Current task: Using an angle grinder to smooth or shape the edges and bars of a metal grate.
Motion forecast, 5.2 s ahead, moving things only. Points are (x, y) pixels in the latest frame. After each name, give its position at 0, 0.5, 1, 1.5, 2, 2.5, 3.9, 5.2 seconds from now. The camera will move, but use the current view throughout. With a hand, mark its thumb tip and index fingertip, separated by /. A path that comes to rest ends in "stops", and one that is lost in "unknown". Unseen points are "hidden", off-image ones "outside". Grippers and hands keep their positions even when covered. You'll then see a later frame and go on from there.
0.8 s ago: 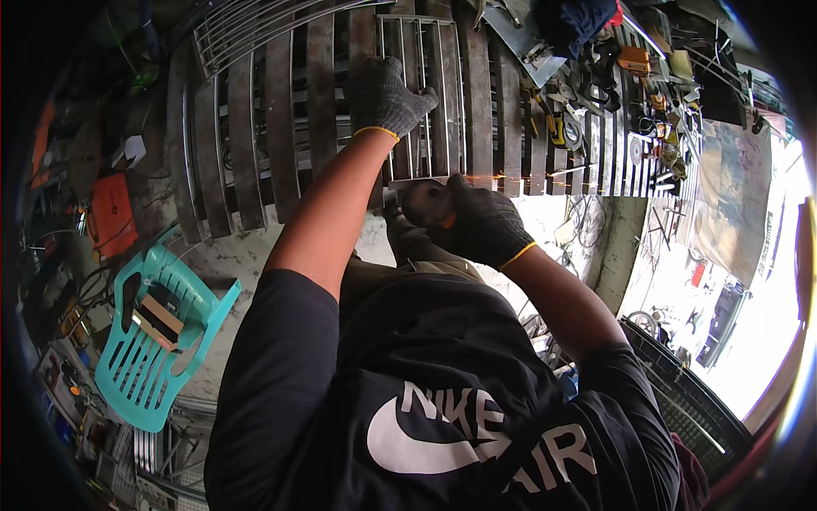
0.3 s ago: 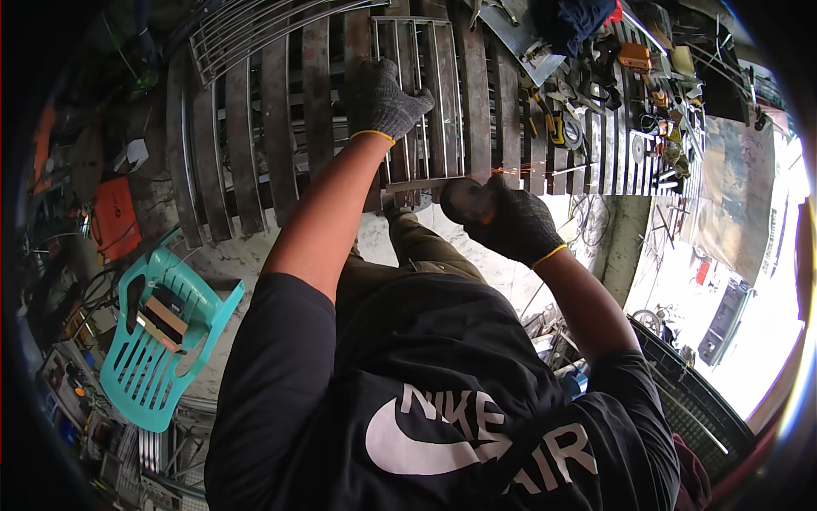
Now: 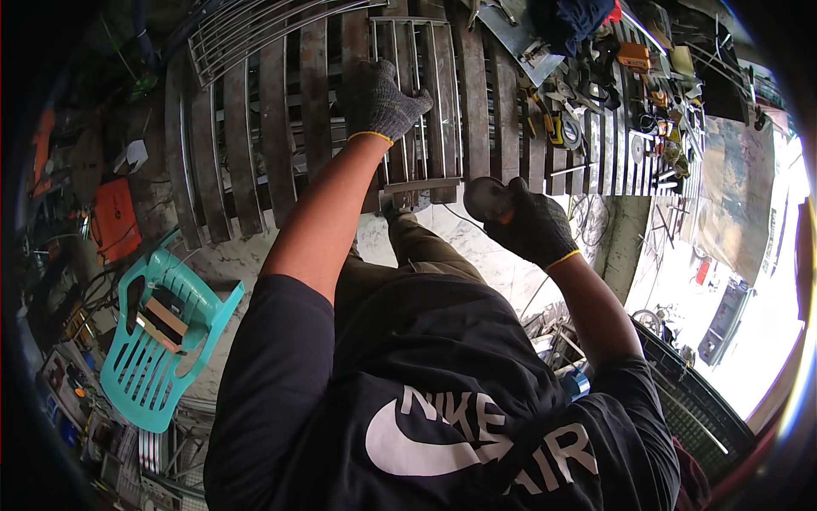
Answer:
orange angle grinder: (503, 210) (467, 214) (422, 216) (475, 211) (478, 213) (429, 217) (487, 206) (484, 206)
right hand: (489, 225)/(509, 190) (456, 229)/(466, 192) (414, 238)/(424, 192) (467, 223)/(483, 194) (471, 229)/(483, 193) (424, 241)/(438, 203) (472, 223)/(488, 180) (470, 223)/(489, 182)

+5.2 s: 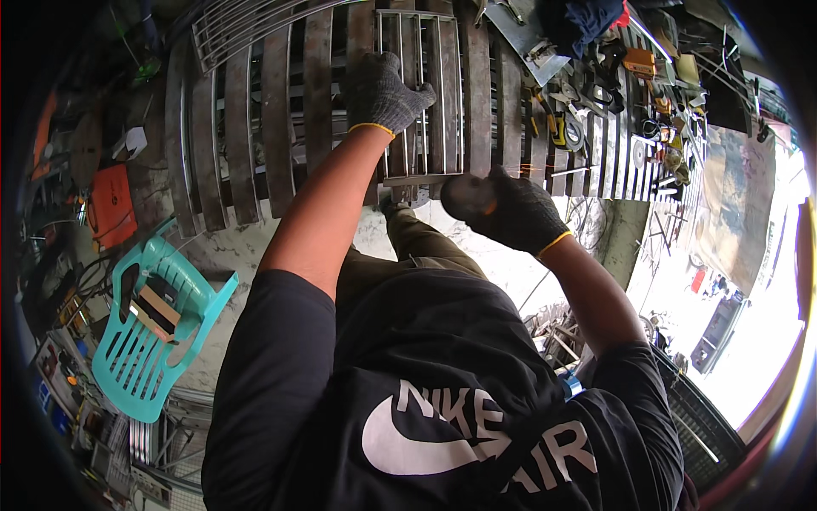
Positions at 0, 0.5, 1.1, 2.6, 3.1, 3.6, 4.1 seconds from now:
orange angle grinder: (484, 203) (484, 200) (407, 201) (632, 232) (666, 223) (617, 153) (605, 150)
left hand: (427, 88)/(393, 71) (430, 90)/(396, 76) (428, 91)/(392, 69) (578, 272)/(592, 254) (619, 259)/(608, 236) (559, 206)/(552, 163) (436, 207)/(396, 175)
right hand: (469, 220)/(489, 180) (465, 213)/(491, 179) (384, 224)/(421, 184) (628, 205)/(614, 200) (661, 204)/(644, 188) (591, 148)/(590, 148) (582, 147)/(589, 151)

